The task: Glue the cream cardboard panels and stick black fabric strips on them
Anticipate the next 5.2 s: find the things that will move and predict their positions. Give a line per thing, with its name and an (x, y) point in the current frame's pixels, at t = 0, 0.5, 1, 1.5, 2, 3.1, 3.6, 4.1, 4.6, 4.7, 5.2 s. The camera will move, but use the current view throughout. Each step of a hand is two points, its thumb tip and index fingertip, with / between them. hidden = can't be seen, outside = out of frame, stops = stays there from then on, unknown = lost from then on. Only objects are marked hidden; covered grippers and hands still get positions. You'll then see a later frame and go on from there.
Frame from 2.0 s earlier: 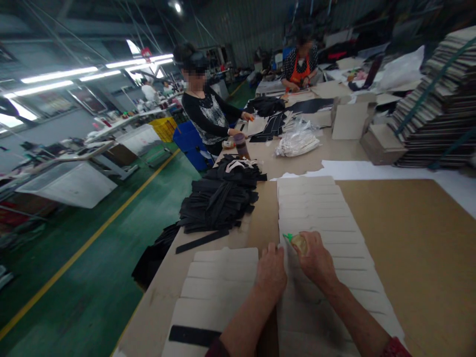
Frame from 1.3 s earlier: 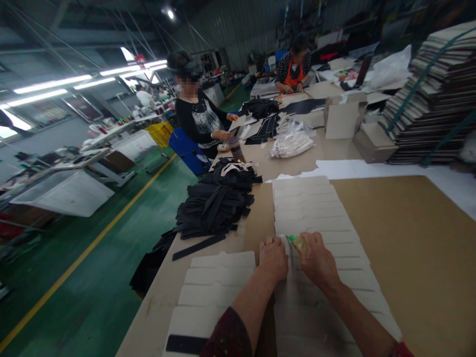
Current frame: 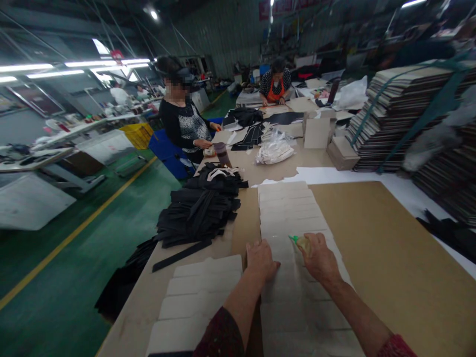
glue bottle with green nozzle: (303, 243) (310, 241) (329, 242) (339, 244) (339, 245) (337, 227) (327, 227) (316, 226) (306, 227) (297, 228) (287, 228)
right hand: (306, 244)/(306, 238) (313, 243)/(313, 237) (326, 243)/(329, 237) (337, 245)/(340, 240) (339, 246)/(342, 240) (334, 227)/(338, 223) (327, 228)/(330, 222) (312, 227)/(316, 221) (302, 227)/(305, 221) (297, 228)/(299, 222) (284, 230)/(286, 223)

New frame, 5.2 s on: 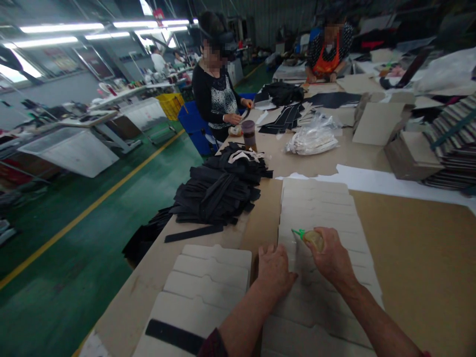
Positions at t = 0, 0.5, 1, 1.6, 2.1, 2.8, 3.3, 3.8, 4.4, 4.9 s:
glue bottle with green nozzle: (312, 239) (314, 240) (323, 244) (385, 242) (360, 238) (347, 234) (337, 234) (332, 227) (317, 221) (302, 218)
left hand: (298, 274)/(287, 254) (298, 272)/(287, 254) (297, 274)/(288, 252) (294, 271)/(287, 250) (294, 263)/(288, 255) (287, 249)/(285, 246) (282, 243)/(284, 242) (283, 244)/(284, 243) stops
right hand: (309, 240)/(312, 233) (310, 240)/(314, 233) (322, 244)/(324, 238) (375, 240)/(392, 239) (358, 236)/(365, 232) (345, 234)/(351, 229) (338, 233)/(340, 229) (327, 226)/(330, 220) (311, 221)/(313, 214) (300, 218)/(302, 212)

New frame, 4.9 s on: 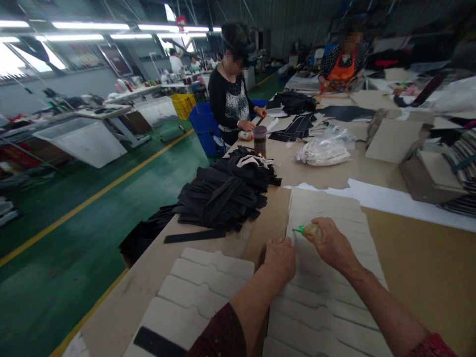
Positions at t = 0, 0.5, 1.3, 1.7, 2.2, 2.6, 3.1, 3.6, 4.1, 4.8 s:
glue bottle with green nozzle: (312, 232) (310, 232) (353, 244) (369, 250) (405, 262) (388, 260) (381, 256) (396, 249) (397, 245) (377, 233)
left hand: (293, 259)/(293, 256) (292, 261)/(292, 256) (288, 260)/(291, 256) (286, 258)/(290, 254) (284, 257)/(290, 253) (283, 256)/(289, 254) (282, 257)/(290, 252) (283, 258)/(291, 252) stops
right hand: (311, 232)/(313, 225) (310, 233)/(311, 225) (347, 243)/(351, 235) (363, 248)/(368, 240) (397, 260)/(404, 254) (385, 258)/(391, 252) (374, 254)/(382, 249) (388, 245)/(398, 241) (387, 243)/(393, 239) (366, 232)/(369, 226)

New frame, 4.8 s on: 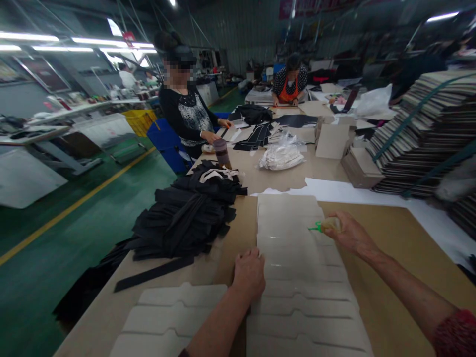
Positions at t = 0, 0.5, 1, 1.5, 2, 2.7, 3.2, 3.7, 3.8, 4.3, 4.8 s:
glue bottle with green nozzle: (330, 226) (315, 226) (303, 224) (281, 225) (282, 224) (311, 218) (342, 217) (343, 218) (343, 219) (335, 218) (342, 216)
left hand: (258, 272)/(263, 266) (260, 274)/(263, 266) (260, 275)/(263, 266) (261, 276)/(264, 267) (262, 278)/(264, 267) (261, 260)/(262, 259) (258, 239)/(255, 242) stops
right hand: (322, 227)/(324, 221) (310, 225)/(314, 218) (297, 225)/(300, 218) (279, 226)/(281, 217) (279, 227)/(281, 218) (304, 219)/(311, 211) (334, 217)/(341, 212) (336, 218)/(342, 212) (336, 219)/(341, 212) (331, 218)/(334, 212) (332, 217)/(336, 211)

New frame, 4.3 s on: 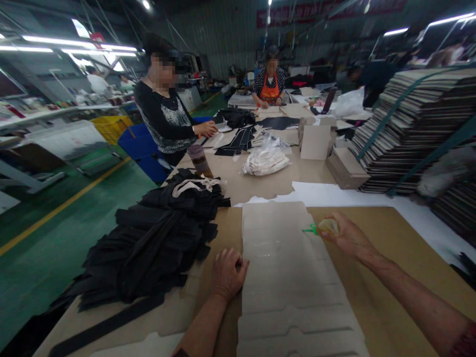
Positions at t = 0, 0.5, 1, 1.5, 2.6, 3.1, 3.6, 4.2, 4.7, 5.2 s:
glue bottle with green nozzle: (327, 228) (335, 226) (320, 226) hidden (270, 226) (265, 226) (277, 225) (282, 229) (263, 214) (264, 210)
left hand: (245, 260)/(240, 266) (245, 260)/(240, 266) (245, 261)/(241, 267) (246, 262)/(241, 267) (248, 265)/(242, 267) (248, 265)/(242, 267) (248, 264)/(242, 267) (247, 264)/(242, 267) (246, 264)/(243, 252) (247, 266)/(246, 248)

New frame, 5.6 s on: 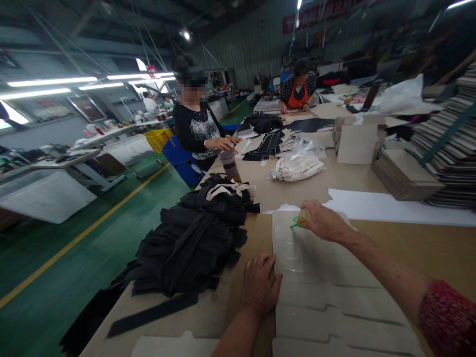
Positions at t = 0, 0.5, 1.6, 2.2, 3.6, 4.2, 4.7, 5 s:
glue bottle with green nozzle: (304, 218) (310, 219) (338, 218) (355, 218) (370, 223) (356, 226) (358, 212) (352, 211)
right hand: (299, 223)/(299, 213) (309, 223)/(308, 213) (334, 221)/(333, 212) (353, 222)/(354, 212) (366, 227)/(368, 219) (354, 228)/(358, 220) (354, 212)/(359, 206) (350, 212)/(354, 206)

